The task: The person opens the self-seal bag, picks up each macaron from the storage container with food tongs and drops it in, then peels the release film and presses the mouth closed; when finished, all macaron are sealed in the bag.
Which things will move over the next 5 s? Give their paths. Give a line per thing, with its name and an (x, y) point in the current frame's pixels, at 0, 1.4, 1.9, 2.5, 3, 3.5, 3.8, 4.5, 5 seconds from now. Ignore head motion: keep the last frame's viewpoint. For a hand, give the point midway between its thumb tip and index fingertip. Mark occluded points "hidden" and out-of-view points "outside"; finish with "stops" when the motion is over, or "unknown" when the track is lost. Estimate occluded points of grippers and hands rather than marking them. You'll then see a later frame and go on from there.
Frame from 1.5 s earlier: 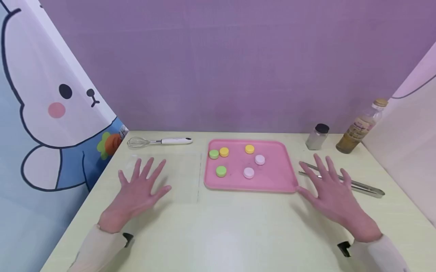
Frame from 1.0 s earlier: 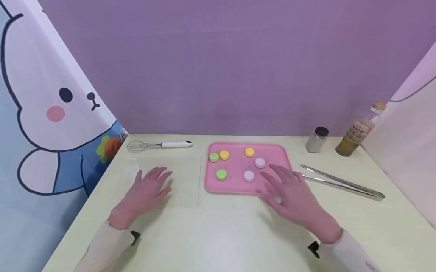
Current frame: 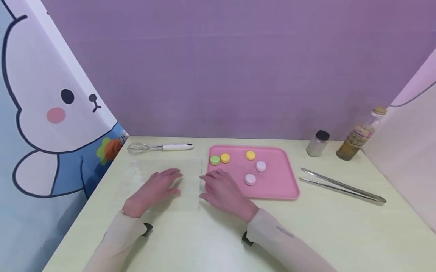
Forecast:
left hand: (179, 184) (177, 187) (176, 187) (174, 183) (170, 178) (168, 178) (166, 176) stops
right hand: (198, 187) (196, 196) (197, 197) (196, 196) (197, 196) (196, 197) (196, 197) (198, 194) (212, 185)

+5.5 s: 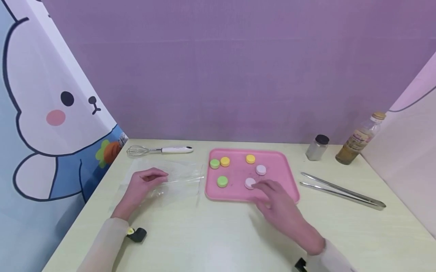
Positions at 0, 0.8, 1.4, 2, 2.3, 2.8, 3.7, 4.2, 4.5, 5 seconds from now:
right hand: (251, 193) (319, 213) (355, 215) (383, 213) (388, 210) unknown

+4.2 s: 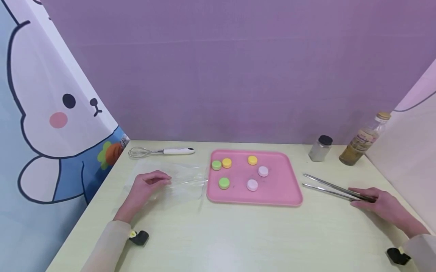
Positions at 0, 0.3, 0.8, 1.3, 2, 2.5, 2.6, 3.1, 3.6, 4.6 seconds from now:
metal food tongs: (346, 193) (346, 193) (346, 191) (341, 190) (310, 195) (296, 199) (293, 198) (286, 196) (283, 196) (223, 192)
lilac macaron: (252, 184) (252, 184) (252, 184) (252, 184) (252, 184) (252, 184) (252, 184) (252, 185) (247, 183) (191, 187)
right hand: (350, 197) (350, 199) (356, 201) (352, 199) (322, 204) (305, 205) (303, 204) (295, 204) (291, 204) (232, 196)

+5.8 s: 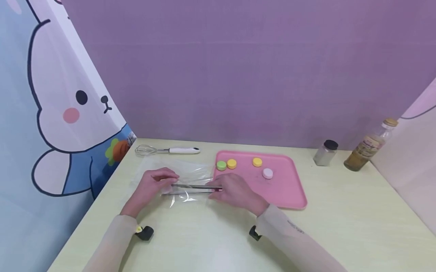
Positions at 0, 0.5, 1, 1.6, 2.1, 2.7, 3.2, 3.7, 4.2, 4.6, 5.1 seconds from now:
metal food tongs: (195, 190) (192, 193) (193, 194) (211, 192) (241, 192) (264, 194) (266, 196) (258, 194) (259, 194) (258, 193) (244, 193)
green macaron: (229, 183) (229, 183) (229, 183) (229, 183) (229, 183) (229, 183) (229, 183) (228, 184) (228, 183) (227, 182) (211, 183)
right hand: (205, 193) (202, 196) (203, 197) (220, 198) (248, 197) (269, 201) (271, 203) (265, 201) (266, 201) (265, 200) (249, 198)

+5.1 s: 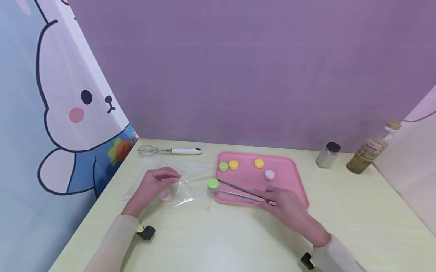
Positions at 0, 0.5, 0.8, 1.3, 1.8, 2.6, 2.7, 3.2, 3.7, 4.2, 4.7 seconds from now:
metal food tongs: (246, 193) (225, 190) (216, 188) (207, 187) (202, 186) (206, 188) (209, 188) (230, 190) (252, 191) (262, 189) (263, 181)
green macaron: (213, 184) (193, 183) (186, 184) (178, 184) (174, 185) stops
right hand: (252, 199) (232, 194) (222, 193) (212, 191) (207, 189) (213, 191) (215, 192) (237, 195) (258, 197) (269, 195) (271, 189)

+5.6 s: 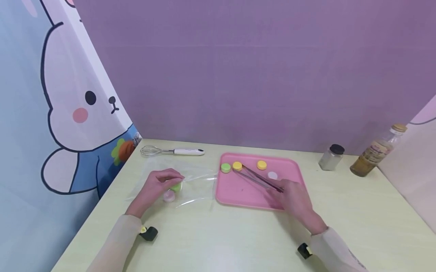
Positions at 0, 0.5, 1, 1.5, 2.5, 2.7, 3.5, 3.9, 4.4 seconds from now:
metal food tongs: (261, 180) (264, 184) (254, 193) (229, 191) (209, 183) (208, 182) (208, 184) (211, 185) (226, 192)
yellow macaron: (237, 166) (236, 169) (223, 179) (200, 180) (184, 174) (183, 173) (184, 176) stops
right hand: (268, 186) (271, 191) (260, 199) (237, 198) (215, 189) (213, 187) (214, 189) (216, 192) (232, 197)

